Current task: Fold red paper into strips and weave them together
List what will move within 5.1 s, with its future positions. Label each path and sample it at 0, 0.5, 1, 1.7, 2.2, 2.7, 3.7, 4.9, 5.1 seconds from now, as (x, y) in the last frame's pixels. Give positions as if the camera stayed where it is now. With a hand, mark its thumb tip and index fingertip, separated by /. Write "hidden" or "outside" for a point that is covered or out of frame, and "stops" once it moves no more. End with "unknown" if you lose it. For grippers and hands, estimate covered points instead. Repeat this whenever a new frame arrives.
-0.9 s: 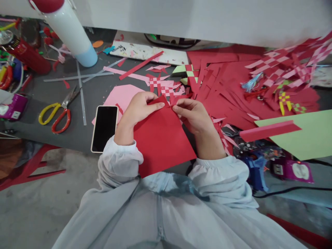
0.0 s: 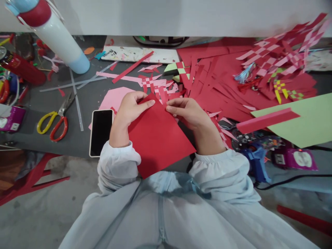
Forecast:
red paper sheet: (159, 138) (159, 138) (157, 134) (164, 118) (159, 160) (167, 222) (161, 229) (167, 218) (167, 216)
torn red paper strip: (163, 96) (169, 95) (165, 95) (183, 81) (175, 114) (152, 190) (160, 201) (164, 188) (161, 185)
right hand: (164, 109)/(166, 107) (164, 108)/(168, 106) (165, 109)/(168, 107) (176, 95)/(174, 97) (165, 159)/(170, 135) (154, 211)/(160, 197) (156, 223)/(158, 206) (164, 212)/(166, 194) (161, 210)/(165, 194)

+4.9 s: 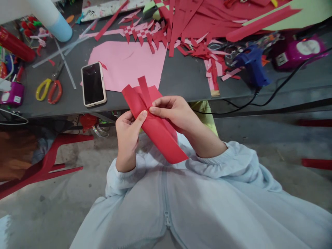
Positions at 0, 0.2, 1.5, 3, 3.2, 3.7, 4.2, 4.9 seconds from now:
red paper sheet: (156, 127) (155, 127) (152, 123) (142, 109) (142, 109) (142, 110) (141, 108) (140, 106)
torn red paper strip: (145, 93) (143, 94) (141, 89) (139, 82) (136, 83) (134, 85) (132, 86) (136, 82)
left hand: (147, 110)/(146, 111) (147, 110)/(145, 111) (146, 111)/(143, 110) (145, 111)/(142, 112) stops

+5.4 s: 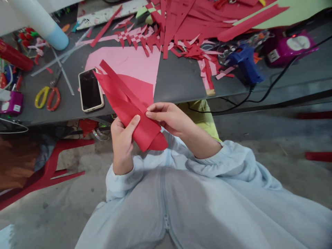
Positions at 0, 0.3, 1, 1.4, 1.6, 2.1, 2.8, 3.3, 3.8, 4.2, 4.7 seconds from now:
red paper sheet: (133, 108) (133, 107) (131, 97) (124, 101) (122, 101) (125, 99) (122, 97) (120, 96) (121, 95) (120, 95) (118, 98)
torn red paper strip: (123, 87) (132, 88) (131, 80) (123, 81) (126, 81) (130, 80) (131, 84) (139, 82) (149, 83) (146, 87) (155, 89)
left hand: (140, 115)/(134, 114) (139, 114)/(133, 113) (145, 118)/(138, 115) (141, 118)/(135, 115) (139, 118)/(133, 115) (144, 120)/(135, 116) (142, 118)/(134, 115) (142, 115)/(133, 113) (142, 115)/(133, 115) (142, 112)/(134, 117) (141, 110)/(132, 112)
right hand: (143, 115)/(148, 113) (147, 114)/(150, 112) (143, 117)/(149, 114) (139, 115)/(145, 114) (139, 113)/(144, 113) (143, 119)/(149, 116) (146, 119)/(149, 117) (152, 112)/(152, 113) (149, 119)/(154, 116) (149, 116)/(154, 114) (157, 108)/(156, 110)

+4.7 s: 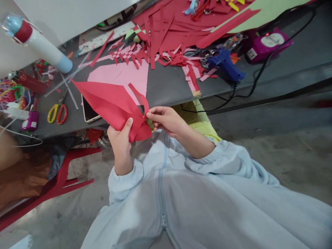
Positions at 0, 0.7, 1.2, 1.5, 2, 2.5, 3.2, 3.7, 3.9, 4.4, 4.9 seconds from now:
red paper sheet: (114, 109) (121, 88) (145, 73) (140, 78) stops
torn red paper strip: (142, 99) (153, 90) (162, 81) (156, 83) (149, 33) (123, 43) (143, 83) (148, 89) (149, 88) (152, 87) (161, 78)
left hand: (133, 117)/(126, 119) (129, 97)/(122, 95) (130, 72)/(130, 81) (111, 78)/(110, 78) (148, 93)/(146, 84) (146, 97)/(144, 91) (138, 83)/(137, 75) (133, 73)/(135, 71) (133, 74)/(133, 71) (138, 74)/(138, 70) (158, 84)/(156, 75)
right hand: (144, 114)/(147, 116) (153, 101)/(157, 100) (155, 82)/(161, 82) (154, 84)/(157, 85) (148, 36)/(151, 35) (124, 50)/(126, 48) (148, 93)/(148, 91) (158, 98)/(161, 96) (165, 101)/(166, 101) (170, 101)/(166, 103) (158, 67)/(155, 62)

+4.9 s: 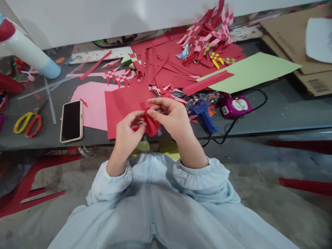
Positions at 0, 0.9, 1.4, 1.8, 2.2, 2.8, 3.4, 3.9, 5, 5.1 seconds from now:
torn red paper strip: (149, 120) (151, 121) (151, 119) (151, 119) (151, 119) (153, 115) (147, 114) (136, 109) (132, 108) (132, 108)
left hand: (145, 124)/(145, 115) (152, 122)/(147, 124) (156, 129)/(149, 134) (154, 129)/(150, 134) (155, 130)/(149, 137) (159, 130)/(155, 136) (141, 125)/(138, 133) (111, 108)/(111, 110) (119, 76)/(121, 82) (120, 77)/(122, 83)
right hand: (147, 112)/(145, 105) (144, 108)/(147, 111) (145, 106)/(147, 111) (145, 106)/(148, 111) (146, 106)/(148, 111) (150, 97)/(154, 104) (151, 96)/(152, 100) (148, 102)/(148, 102) (146, 76)/(147, 81) (150, 74)/(151, 77)

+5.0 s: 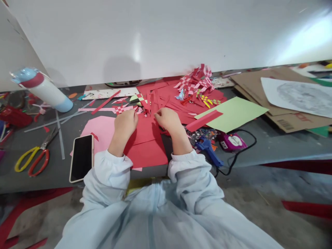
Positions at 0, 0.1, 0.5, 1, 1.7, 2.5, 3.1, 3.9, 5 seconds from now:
red paper strip: hidden hidden (160, 109) (158, 107) (145, 96) (149, 122) (146, 120) (150, 116) (151, 115)
left hand: (134, 114)/(135, 118) (134, 115)/(135, 118) (136, 117)/(136, 120) (140, 119)/(140, 121) (152, 118)/(147, 121) (147, 114)/(146, 119) (151, 118)/(145, 122) (154, 123)/(151, 126) (155, 125)/(151, 128)
right hand: (157, 114)/(156, 116) (159, 112)/(159, 113) (167, 113)/(165, 106) (163, 106)/(159, 103) (148, 108)/(151, 102) (148, 111)/(144, 108) (146, 106)/(143, 108) (148, 107)/(152, 108) (149, 108)/(152, 106)

